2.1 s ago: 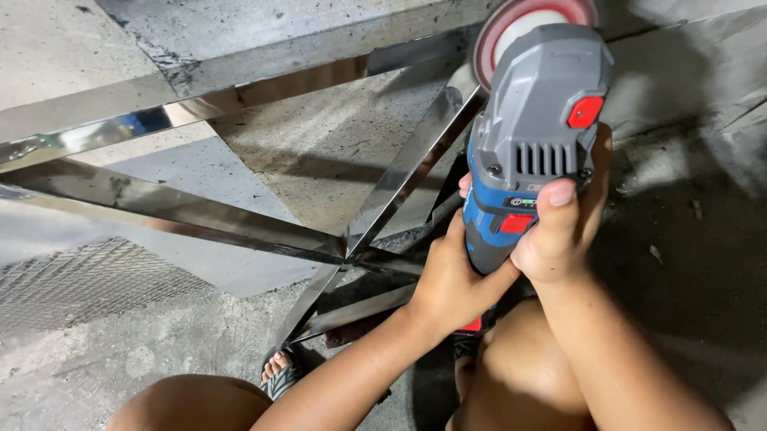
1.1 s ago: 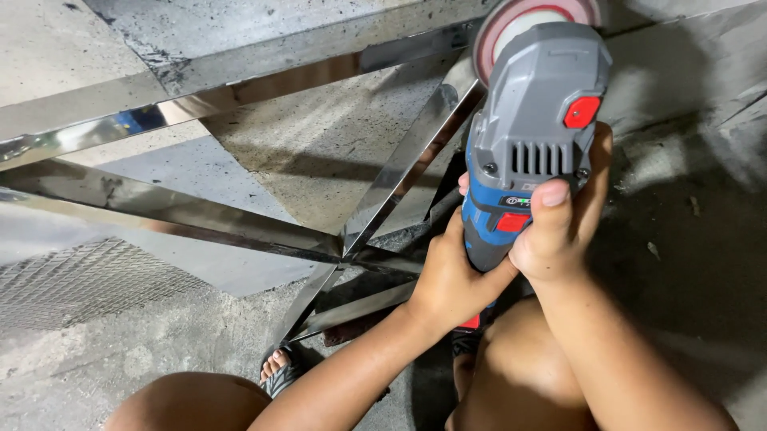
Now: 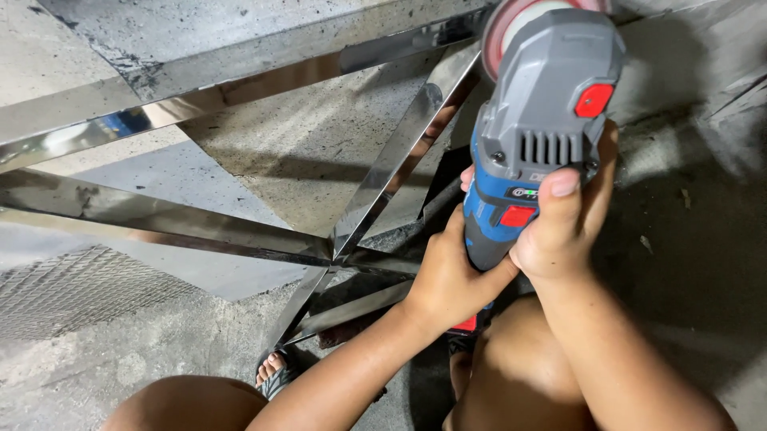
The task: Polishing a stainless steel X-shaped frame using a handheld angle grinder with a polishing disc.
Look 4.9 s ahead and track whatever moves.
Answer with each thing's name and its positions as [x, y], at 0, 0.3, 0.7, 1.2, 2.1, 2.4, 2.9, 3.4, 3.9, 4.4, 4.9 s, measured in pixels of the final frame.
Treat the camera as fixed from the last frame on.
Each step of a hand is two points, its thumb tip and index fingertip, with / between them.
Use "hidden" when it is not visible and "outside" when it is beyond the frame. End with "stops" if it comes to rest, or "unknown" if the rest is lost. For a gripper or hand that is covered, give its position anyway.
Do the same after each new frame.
blue and grey angle grinder: [533, 152] [536, 155] [530, 151] [509, 157] [507, 153] [497, 157] [516, 150] [504, 154] [504, 153] [540, 138] [571, 143]
left hand: [517, 260]/[488, 213] [519, 262]/[492, 213] [516, 259]/[490, 209] [512, 258]/[486, 201] [503, 256]/[477, 203] [500, 254]/[474, 201] [504, 257]/[477, 210] [505, 255]/[480, 205] [508, 254]/[482, 200] [516, 255]/[488, 208] [523, 267]/[497, 207]
right hand: [558, 179]/[564, 112] [561, 178]/[565, 116] [557, 176]/[564, 109] [531, 181]/[540, 117] [520, 176]/[538, 107] [512, 182]/[520, 107] [531, 178]/[544, 104] [524, 183]/[533, 106] [525, 180]/[538, 108] [567, 165]/[571, 99] [606, 166]/[590, 101]

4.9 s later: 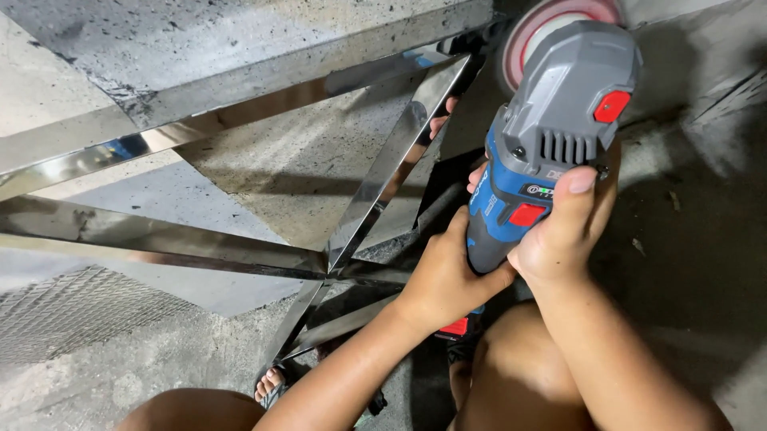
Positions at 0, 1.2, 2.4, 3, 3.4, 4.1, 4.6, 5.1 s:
blue and grey angle grinder: [549, 151] [544, 152] [530, 160] [533, 159] [524, 162] [529, 156] [525, 157] [533, 153]
right hand: [579, 174]/[564, 111] [573, 174]/[569, 115] [553, 179]/[557, 111] [556, 181]/[559, 117] [542, 179]/[553, 112] [551, 174]/[556, 103] [542, 179]/[559, 111] [558, 176]/[554, 108]

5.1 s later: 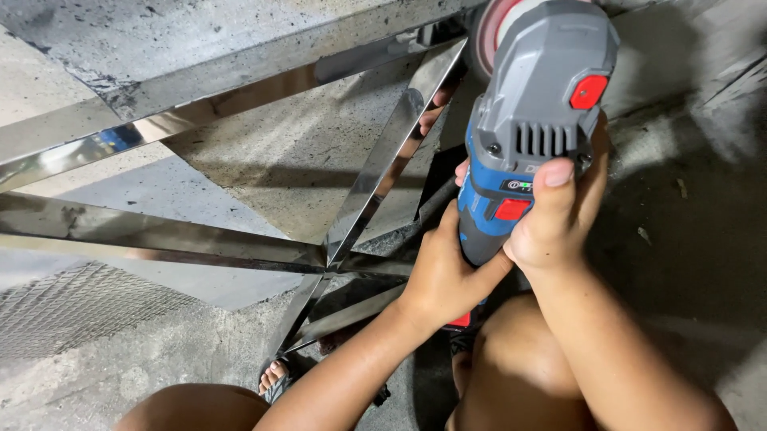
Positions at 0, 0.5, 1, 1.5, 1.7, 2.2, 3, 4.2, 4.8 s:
blue and grey angle grinder: [529, 144] [515, 152] [546, 134] [536, 138] [558, 127] [553, 127] [569, 127] [560, 113] [569, 103]
left hand: [510, 256]/[482, 209] [510, 255]/[484, 204] [508, 254]/[479, 217] [509, 253]/[480, 207] [511, 255]/[479, 211] [511, 256]/[481, 214] [514, 257]/[484, 200] [517, 258]/[482, 191] [523, 259]/[486, 191]
right hand: [553, 167]/[550, 95] [535, 174]/[535, 92] [571, 158]/[559, 98] [557, 162]/[555, 94] [590, 148]/[560, 91] [582, 151]/[574, 83] [604, 146]/[594, 85] [580, 130]/[594, 70] [597, 122]/[593, 63]

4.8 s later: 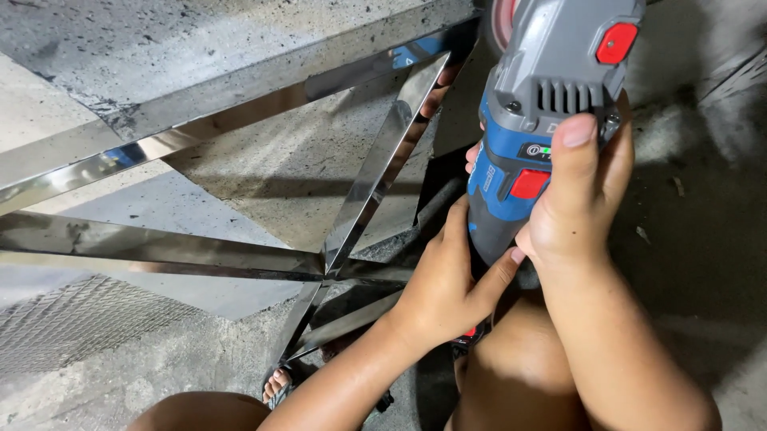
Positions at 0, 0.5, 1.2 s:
blue and grey angle grinder: [550, 105] [555, 104] [505, 106]
left hand: [513, 261]/[475, 194] [513, 260]/[476, 198] [513, 266]/[477, 216]
right hand: [573, 124]/[571, 65] [581, 120]/[572, 67] [526, 123]/[524, 70]

